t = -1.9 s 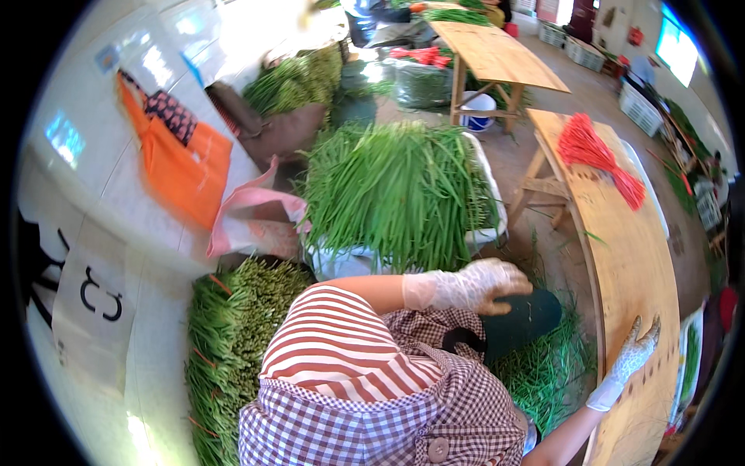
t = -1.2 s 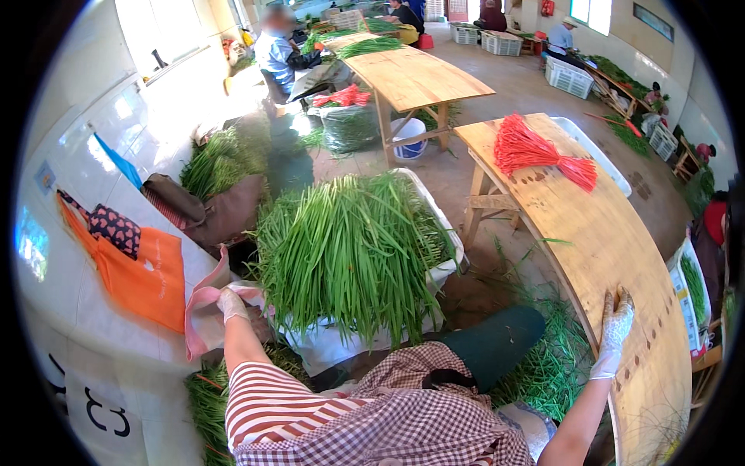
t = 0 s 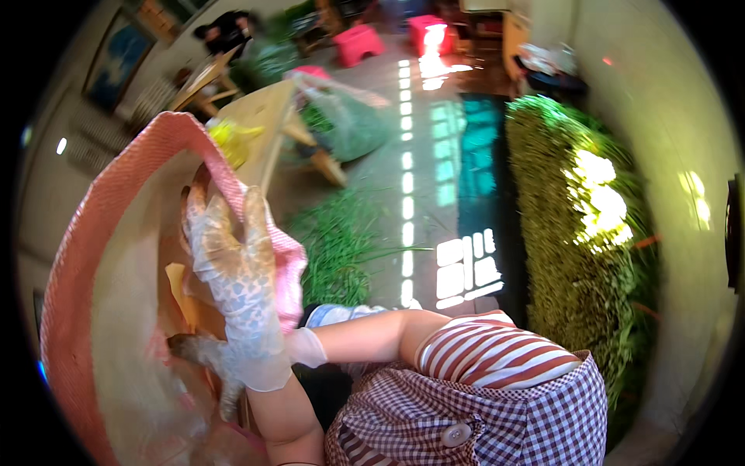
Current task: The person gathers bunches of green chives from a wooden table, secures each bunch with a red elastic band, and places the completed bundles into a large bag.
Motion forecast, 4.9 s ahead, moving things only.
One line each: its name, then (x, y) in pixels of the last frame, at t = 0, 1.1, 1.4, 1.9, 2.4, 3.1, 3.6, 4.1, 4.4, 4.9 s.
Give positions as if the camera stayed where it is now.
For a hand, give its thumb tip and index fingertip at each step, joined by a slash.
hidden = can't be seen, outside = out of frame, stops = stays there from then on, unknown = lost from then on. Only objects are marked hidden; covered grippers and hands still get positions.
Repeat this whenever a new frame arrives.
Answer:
pink and white woven sack: (140, 291) (235, 277) (488, 111) (621, 174) (610, 197) (581, 207) hidden hidden hidden hidden
bundle of red ties: outside outside outside outside outside outside outside outside outside (218, 450)
left hand: (257, 195)/(218, 175) (427, 297)/(432, 266) (398, 281)/(402, 250) (383, 299)/(385, 275) (370, 305)/(368, 287) (362, 322)/(360, 305) (252, 423)/(235, 424) outside outside outside
right hand: (275, 345)/(255, 292) (358, 220)/(358, 207) (580, 126)/(581, 122) (634, 240)/(636, 238) (647, 230)/(650, 226) (599, 205)/(603, 198) (478, 105)/(480, 92) (222, 377)/(203, 375) (213, 444)/(197, 448) (194, 430)/(191, 431)

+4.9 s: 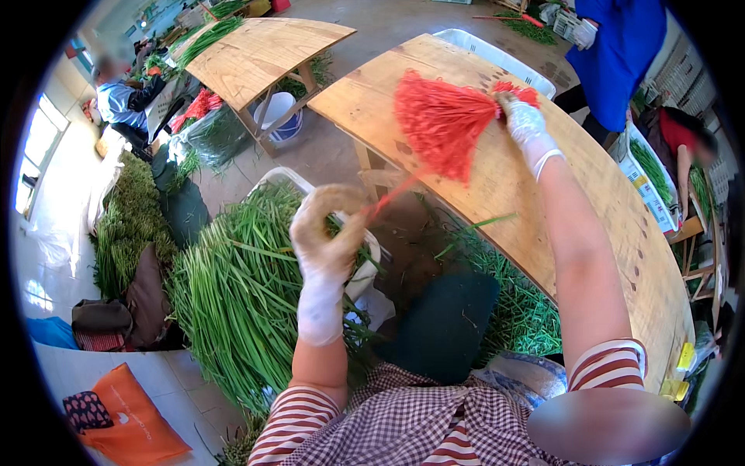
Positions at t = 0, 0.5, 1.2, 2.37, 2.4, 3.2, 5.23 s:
bundle of red ties: (456, 114) (484, 118) stops
single red tie: (393, 195) (493, 260) (632, 277) stops
bunch of green chives: hidden hidden (249, 311) (252, 320) (253, 323) (283, 336) (643, 124)
left hand: (360, 214)/(358, 209) (474, 304)/(470, 290) (228, 286)/(189, 281) (249, 297)/(224, 278) (258, 295)/(236, 275) (239, 242)/(234, 237) (484, 237)/(474, 207)
right hand: (503, 104)/(499, 95) (570, 282)/(558, 266) (410, 268)/(392, 245) (260, 291)/(260, 252) (262, 295)/(260, 257) (274, 274)/(279, 256) (650, 189)/(663, 183)

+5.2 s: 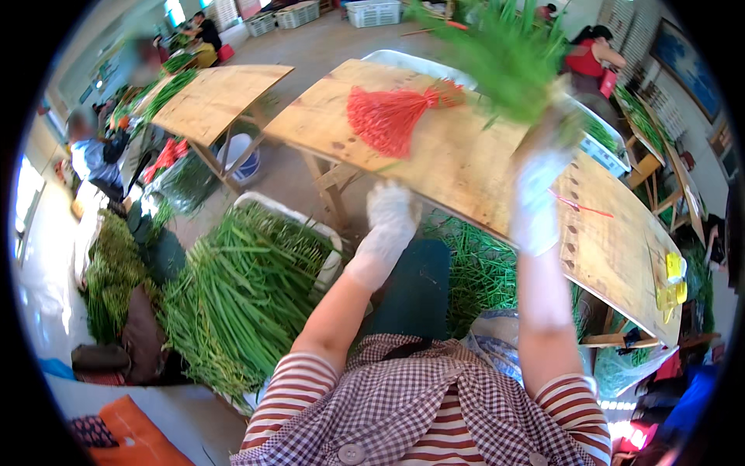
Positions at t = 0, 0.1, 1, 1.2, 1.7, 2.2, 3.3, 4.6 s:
bunch of green chives: (512, 64) (466, 147) (522, 105) (539, 87) (437, 202) (447, 207) (472, 218) (453, 215)
left hand: (420, 205)/(407, 183) (437, 234)/(422, 218) (540, 127)/(526, 88) (561, 113)/(531, 71) (497, 221)/(492, 204) (432, 144)/(441, 144) (434, 146)/(431, 165) (412, 146)/(408, 166)
right hand: (539, 111)/(547, 101) (498, 175)/(505, 166) (498, 154)/(519, 109) (492, 131)/(503, 113) (488, 240)/(491, 230) (526, 290)/(526, 269) (530, 267)/(525, 256) (560, 317)/(563, 307)

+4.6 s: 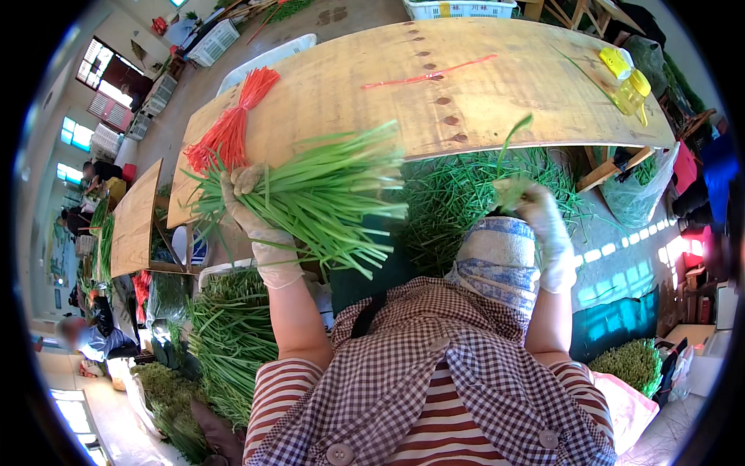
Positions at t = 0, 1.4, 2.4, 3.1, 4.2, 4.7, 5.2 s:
bunch of green chives: (305, 192) (323, 208) (322, 202) (319, 191) (313, 155) (326, 159) (313, 158)
left hand: (225, 175)/(234, 192) (235, 178)/(248, 191) (241, 161)/(246, 182) (246, 146)/(264, 155) (238, 138)/(245, 152) (256, 137)/(263, 151) (238, 143)/(239, 153)
right hand: (504, 200)/(500, 188) (429, 191)/(427, 176) (440, 176)/(429, 162) (422, 183)/(408, 175) (446, 169)/(455, 163) (407, 184)/(400, 171) (417, 207)/(409, 179)

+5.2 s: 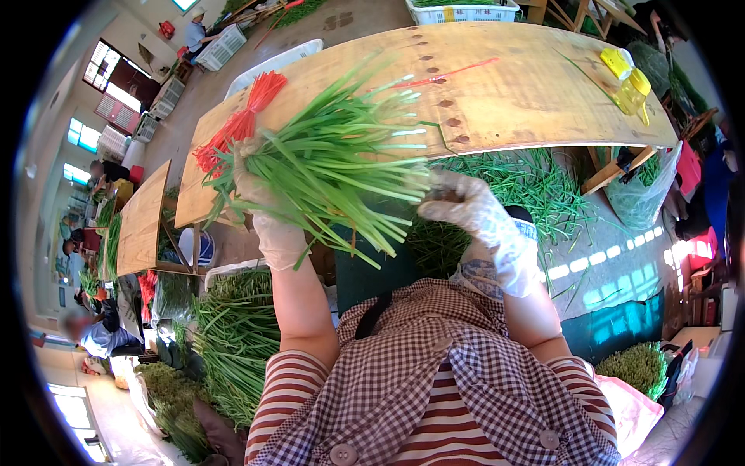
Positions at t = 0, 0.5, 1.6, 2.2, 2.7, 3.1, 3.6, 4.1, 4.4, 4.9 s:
bunch of green chives: (320, 157) (324, 149) (323, 137) (323, 143) (317, 155) (330, 159) (317, 164) (323, 171) (326, 181) (327, 186)
left hand: (247, 142)/(247, 151) (251, 134)/(256, 143) (252, 135)/(256, 139) (246, 145)/(258, 149) (245, 154)/(253, 160) (259, 153)/(276, 156) (245, 156)/(260, 159) (246, 160)/(256, 167) (260, 175)/(265, 174) (259, 172)/(266, 182)
right hand: (423, 206)/(414, 179) (435, 192)/(428, 197) (392, 177)/(381, 164) (393, 199)/(395, 183) (459, 194)/(464, 169) (403, 180)/(413, 161) (435, 218)/(426, 213) (433, 204)/(424, 173) (454, 175)/(454, 158) (546, 166)/(533, 166)

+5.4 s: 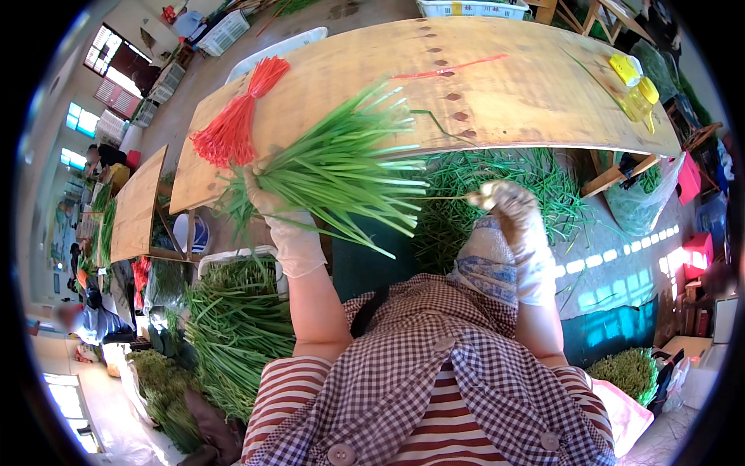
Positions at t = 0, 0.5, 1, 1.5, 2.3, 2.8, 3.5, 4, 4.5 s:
bunch of green chives: (324, 172) (337, 176) (330, 176) (341, 179) (341, 184) (288, 201) (316, 198) (336, 185) (320, 203)
left hand: (248, 164)/(259, 175) (267, 159)/(281, 165) (256, 165)/(267, 178) (272, 164)/(283, 176) (267, 164)/(279, 180) (215, 199)/(226, 212) (298, 164)/(304, 164) (291, 143)/(296, 149) (242, 172)/(250, 181)
right hand: (488, 191)/(481, 188) (422, 188)/(432, 159) (457, 207)/(454, 188) (420, 208)/(416, 200) (465, 179)/(464, 172) (561, 179)/(545, 162) (494, 184)/(482, 187) (483, 206)/(480, 206) (514, 185)/(511, 187)

